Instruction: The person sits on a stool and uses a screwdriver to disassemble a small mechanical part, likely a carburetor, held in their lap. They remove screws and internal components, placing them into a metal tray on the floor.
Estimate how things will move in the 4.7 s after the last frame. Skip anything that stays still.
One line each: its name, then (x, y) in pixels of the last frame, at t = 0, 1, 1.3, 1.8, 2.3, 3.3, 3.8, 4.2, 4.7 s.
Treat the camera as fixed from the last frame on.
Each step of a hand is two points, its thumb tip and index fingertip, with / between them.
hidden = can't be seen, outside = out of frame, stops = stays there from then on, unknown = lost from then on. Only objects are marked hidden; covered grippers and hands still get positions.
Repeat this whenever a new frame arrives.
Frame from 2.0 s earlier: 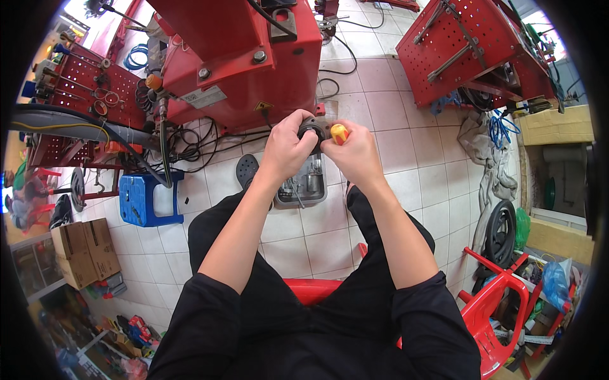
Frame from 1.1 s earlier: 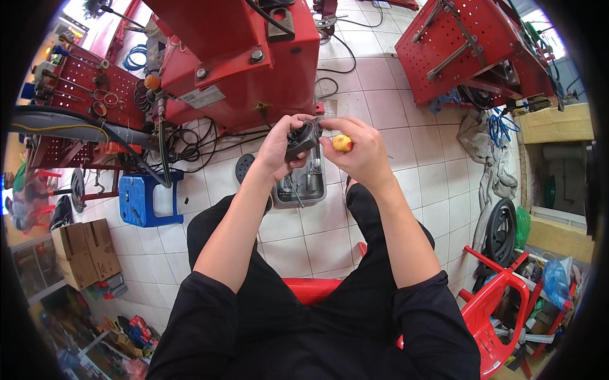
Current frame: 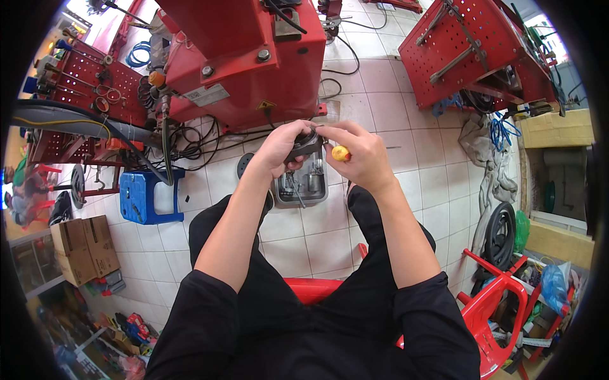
yellow-handled screwdriver: (341, 154) (362, 133) (359, 134) (355, 135) (356, 141) (353, 141) (357, 139) (361, 138) (362, 139)
round metal motor end cap: (306, 143) (303, 130) (307, 133) (310, 134) (311, 138) (313, 138) (316, 140) (314, 136) (315, 141)
left hand: (306, 127)/(316, 130) (301, 124)/(310, 108) (307, 128)/(311, 111) (310, 128)/(314, 117) (303, 124)/(317, 120) (306, 121)/(317, 122) (307, 125)/(317, 123) (308, 126)/(318, 120) (306, 129)/(321, 120)
right hand: (328, 151)/(325, 133) (340, 137)/(334, 133) (334, 133)/(334, 139) (334, 135)/(337, 140) (336, 137)/(334, 140) (330, 140)/(334, 145) (333, 140)/(338, 149) (338, 139)/(337, 146) (342, 141)/(341, 147)

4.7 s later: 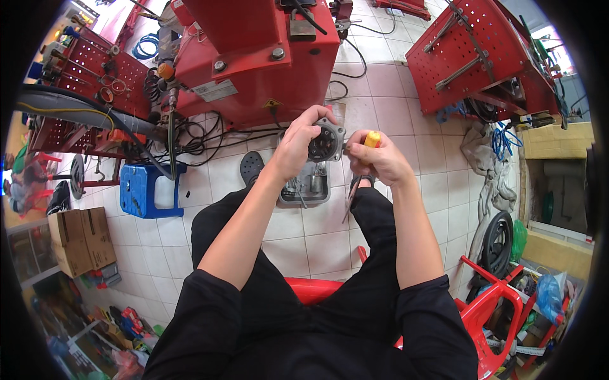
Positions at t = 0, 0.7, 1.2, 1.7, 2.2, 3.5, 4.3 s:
yellow-handled screwdriver: (371, 142) (369, 135) (373, 132) (364, 142) (365, 145) (384, 131) (366, 135)
round metal motor end cap: (325, 142) (328, 127) (331, 126) (329, 120) (330, 121) (326, 128) (331, 135)
left hand: (318, 129)/(332, 122) (330, 129)/(326, 109) (332, 129)/(330, 110) (329, 129)/(326, 102) (326, 134)/(328, 105) (344, 142)/(326, 106) (348, 153)/(332, 116)
right hand: (352, 143)/(351, 149) (348, 130)/(344, 134) (351, 129)/(347, 132) (343, 133)/(345, 128) (343, 136)/(346, 128) (361, 123)/(359, 112) (351, 133)/(354, 128)

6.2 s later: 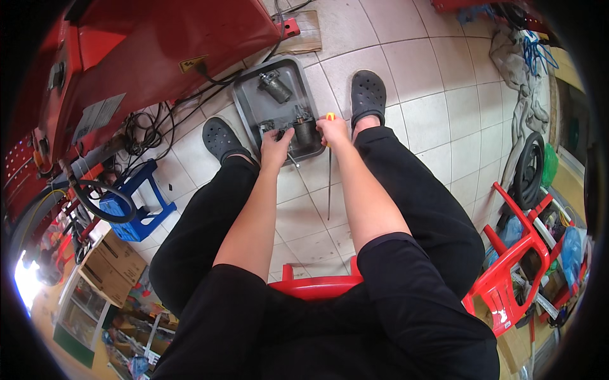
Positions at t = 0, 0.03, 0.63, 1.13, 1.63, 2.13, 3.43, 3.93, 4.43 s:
yellow-handled screwdriver: (329, 148) (329, 148) (324, 146) (316, 113) (312, 111) (309, 113) (310, 117) (311, 102) (325, 32)
round metal motor end cap: (284, 134) (283, 133) (298, 124) (294, 110) (293, 110) (298, 119) stops
left hand: (291, 131)/(273, 131) (290, 130)/(273, 130) (306, 133)/(285, 114) (293, 113)/(285, 111) (290, 109)/(284, 110) (305, 128)/(290, 117) (278, 108)/(270, 103) (297, 88)/(277, 102) (280, 94)/(275, 105)
right hand: (318, 123)/(318, 121) (318, 123)/(318, 121) (309, 120)/(310, 121) (306, 116)/(310, 105) (302, 115)/(307, 108) (309, 119)/(310, 112) (307, 120)/(313, 116) (301, 99)/(305, 102) (304, 23)/(307, 35)

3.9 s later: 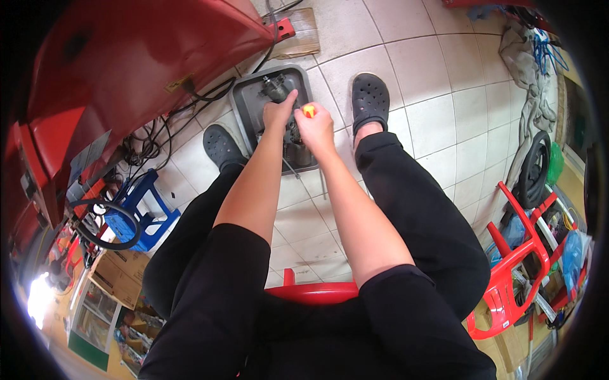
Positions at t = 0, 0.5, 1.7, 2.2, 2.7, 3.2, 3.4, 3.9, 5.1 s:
yellow-handled screwdriver: (309, 112) (318, 50) outside outside outside outside outside outside outside
dark cylindrical starter motor: (276, 90) (267, 105) (173, 252) (180, 251) (180, 255) (180, 253) (179, 252) (181, 254) (188, 252)
left hand: (295, 93)/(275, 106) (276, 105)/(272, 114) (150, 229)/(182, 222) (159, 226)/(191, 220) (159, 228)/(192, 224) (160, 226)/(193, 224) (159, 224)/(193, 225) (160, 227)/(194, 224) (161, 224)/(201, 220)
right hand: (298, 110)/(303, 111) (291, 42)/(297, 53) outside outside outside outside outside outside outside

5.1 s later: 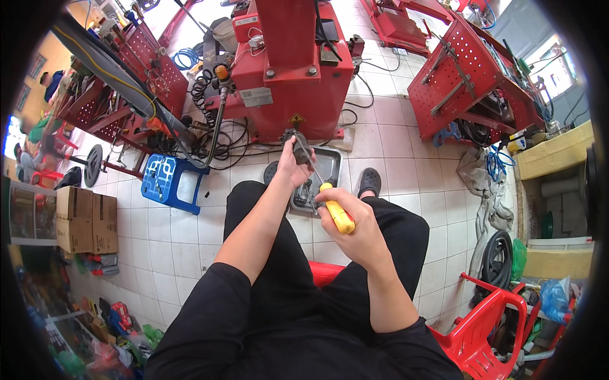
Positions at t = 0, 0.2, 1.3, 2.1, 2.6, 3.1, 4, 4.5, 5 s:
yellow-handled screwdriver: (326, 188) (326, 193) (323, 190) (331, 183) (331, 185) (332, 183) (332, 178) (336, 178) (338, 180)
right hand: (323, 212)/(323, 200) (326, 220)/(324, 209) (324, 215)/(326, 196) (333, 203)/(342, 188) (328, 205)/(340, 194) (332, 208)/(343, 190) (334, 208)/(340, 188) (344, 205)/(348, 189) (349, 202)/(358, 183)

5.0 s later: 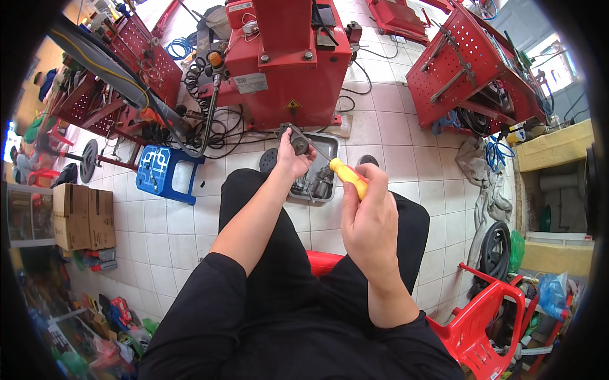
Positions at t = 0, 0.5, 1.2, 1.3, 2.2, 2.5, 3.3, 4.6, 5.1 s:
yellow-handled screwdriver: (337, 166) (335, 167) (340, 173) (340, 173) (329, 165) (331, 169) (342, 177) stops
dark cylindrical starter motor: (297, 141) (296, 140) (292, 140) (293, 140) (293, 140) (292, 139) (278, 132) (267, 123) (268, 123)
left hand: (287, 128)/(306, 139) (287, 128)/(307, 138) (282, 128)/(302, 138) (284, 127)/(304, 138) (283, 128)/(303, 137) (282, 127)/(301, 136) (271, 121)/(288, 128) (265, 116)/(275, 121) (267, 116)/(276, 121)
right hand: (348, 190)/(358, 170) (345, 190)/(350, 171) (351, 178)/(368, 174) (354, 185)/(367, 175) (341, 194)/(343, 178) (339, 181)/(350, 162) (359, 186)/(354, 193) (341, 186)/(351, 181) (342, 187)/(351, 184)

